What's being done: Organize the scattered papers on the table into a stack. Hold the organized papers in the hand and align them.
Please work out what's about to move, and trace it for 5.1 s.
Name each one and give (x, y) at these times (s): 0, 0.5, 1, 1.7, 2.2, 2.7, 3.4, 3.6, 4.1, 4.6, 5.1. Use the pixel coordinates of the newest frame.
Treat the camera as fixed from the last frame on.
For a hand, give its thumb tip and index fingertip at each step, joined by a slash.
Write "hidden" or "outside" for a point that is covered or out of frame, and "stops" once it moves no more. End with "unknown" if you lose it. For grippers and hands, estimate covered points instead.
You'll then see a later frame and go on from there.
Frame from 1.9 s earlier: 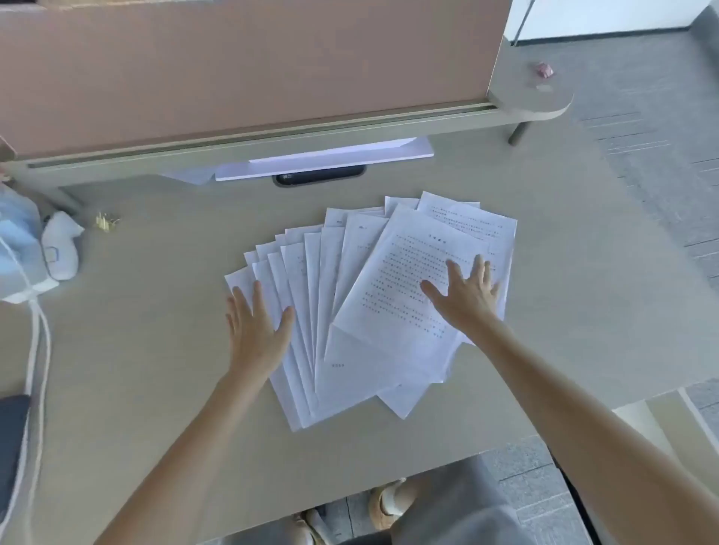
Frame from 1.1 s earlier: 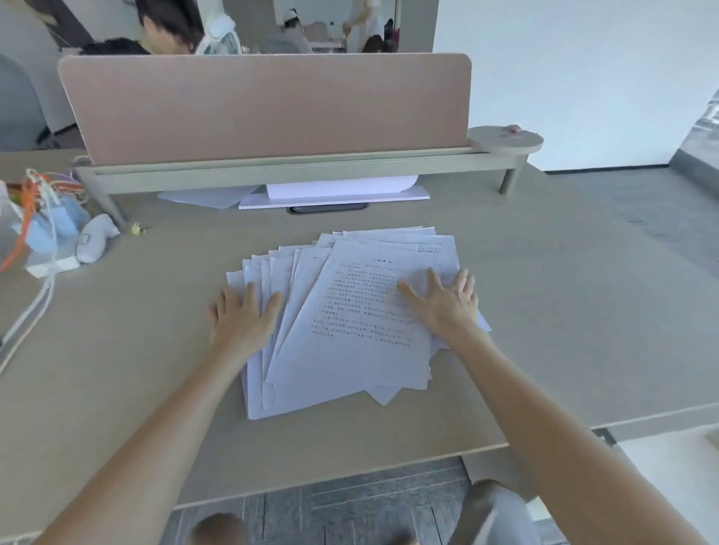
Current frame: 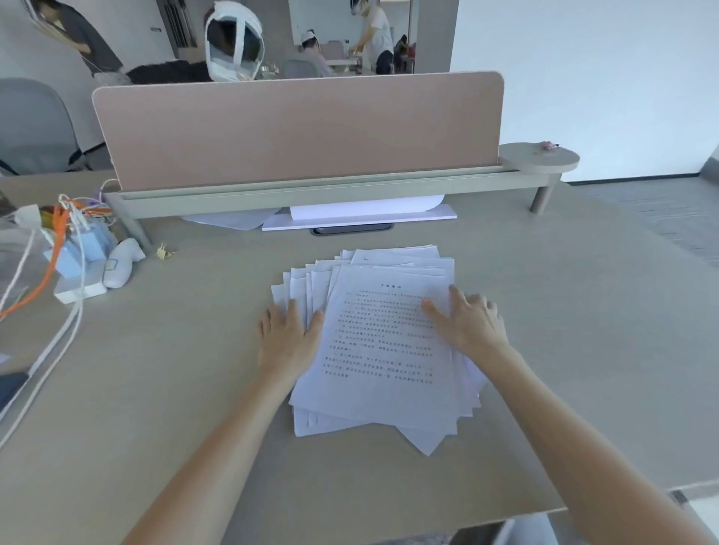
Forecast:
stack of printed white papers: (380, 343) (372, 349) (377, 367) (371, 376) (371, 367) (362, 368) (343, 233) (343, 246) (336, 272) (343, 278) (340, 265)
left hand: (318, 313)/(301, 321) (309, 324)/(300, 321) (276, 352)/(280, 347) (274, 361)/(299, 361) (278, 350)/(295, 348) (309, 352)/(307, 340) (275, 265)/(264, 236) (280, 265)/(269, 237) (297, 259)/(292, 244) (294, 240)/(288, 230) (310, 279)/(304, 270)
right hand: (427, 301)/(450, 292) (422, 317)/(440, 304) (458, 340)/(450, 344) (420, 357)/(421, 338) (420, 365)/(419, 337) (410, 350)/(395, 336) (433, 272)/(426, 239) (432, 256)/(431, 221) (395, 213)/(413, 181) (398, 213)/(410, 188) (399, 266)/(401, 261)

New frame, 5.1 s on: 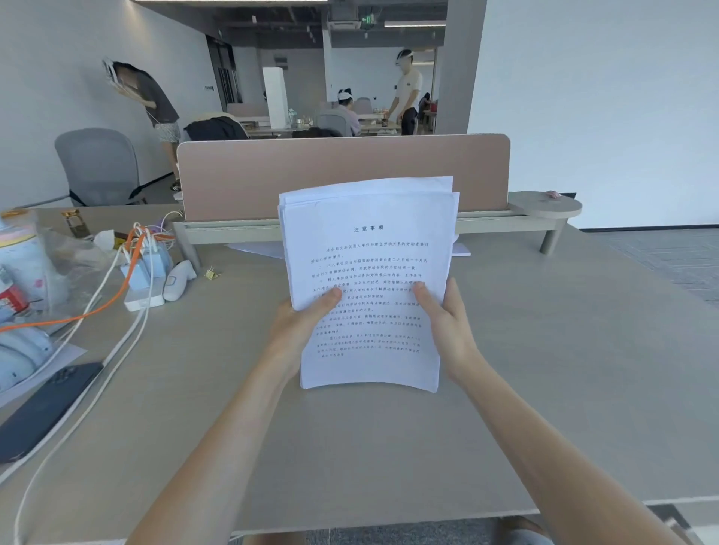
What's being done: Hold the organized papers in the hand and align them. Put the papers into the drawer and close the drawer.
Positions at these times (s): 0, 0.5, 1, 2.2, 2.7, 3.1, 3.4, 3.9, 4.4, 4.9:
stack of printed white papers: (368, 283) (372, 288) (371, 294) (380, 288) (381, 271) (365, 272) (400, 301) (601, 402) outside outside
left hand: (344, 293)/(339, 286) (344, 290)/(340, 280) (342, 292)/(340, 282) (357, 322)/(352, 320) (349, 311)/(346, 312) (342, 323)/(342, 320) (376, 321)/(378, 321) (535, 412)/(535, 404) outside outside
right hand: (416, 286)/(418, 284) (435, 235)/(469, 176) (434, 230)/(424, 195) (432, 308)/(435, 305) (425, 294)/(426, 300) (416, 319)/(412, 315) (459, 332)/(466, 345) (710, 467)/(702, 471) outside outside

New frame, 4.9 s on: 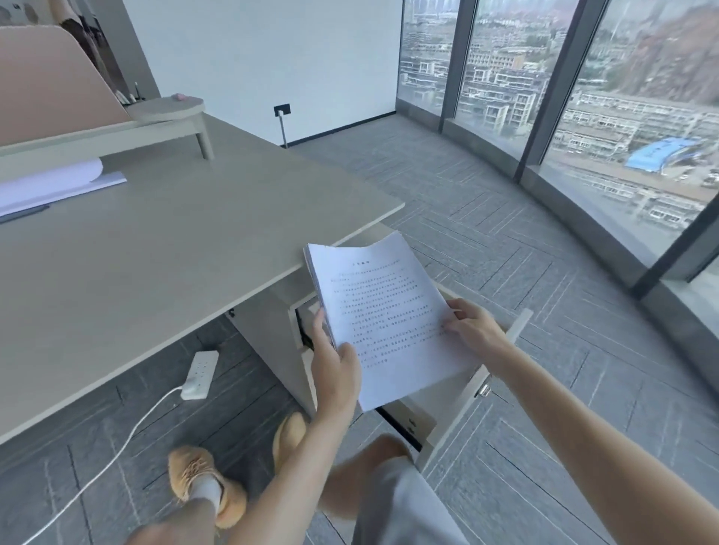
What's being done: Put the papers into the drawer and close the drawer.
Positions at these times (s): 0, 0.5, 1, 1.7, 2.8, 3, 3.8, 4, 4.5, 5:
stack of printed white papers: (388, 319) (411, 330) (402, 335) (409, 340) (374, 316) (374, 316) (374, 316) hidden hidden hidden
light gray desk drawer: (425, 382) (425, 382) (425, 382) (425, 382) (398, 335) (378, 322) (349, 297) (345, 291) (340, 284) (342, 284)
left hand: (341, 349)/(330, 311) (376, 344)/(385, 336) (396, 354)/(383, 365) (375, 330)/(365, 337) (309, 266)/(326, 225) (322, 257)/(335, 218) (326, 256)/(335, 216) (326, 255)/(335, 215) (325, 253)/(335, 215) (332, 252)/(332, 220)
right hand: (454, 330)/(442, 313) (462, 320)/(449, 309) (451, 324)/(439, 326) (461, 325)/(462, 332) (450, 351)/(476, 322) (424, 334)/(450, 307) (361, 293)/(393, 272) (352, 287)/(383, 266) (346, 283)/(374, 262) (348, 282)/(370, 266)

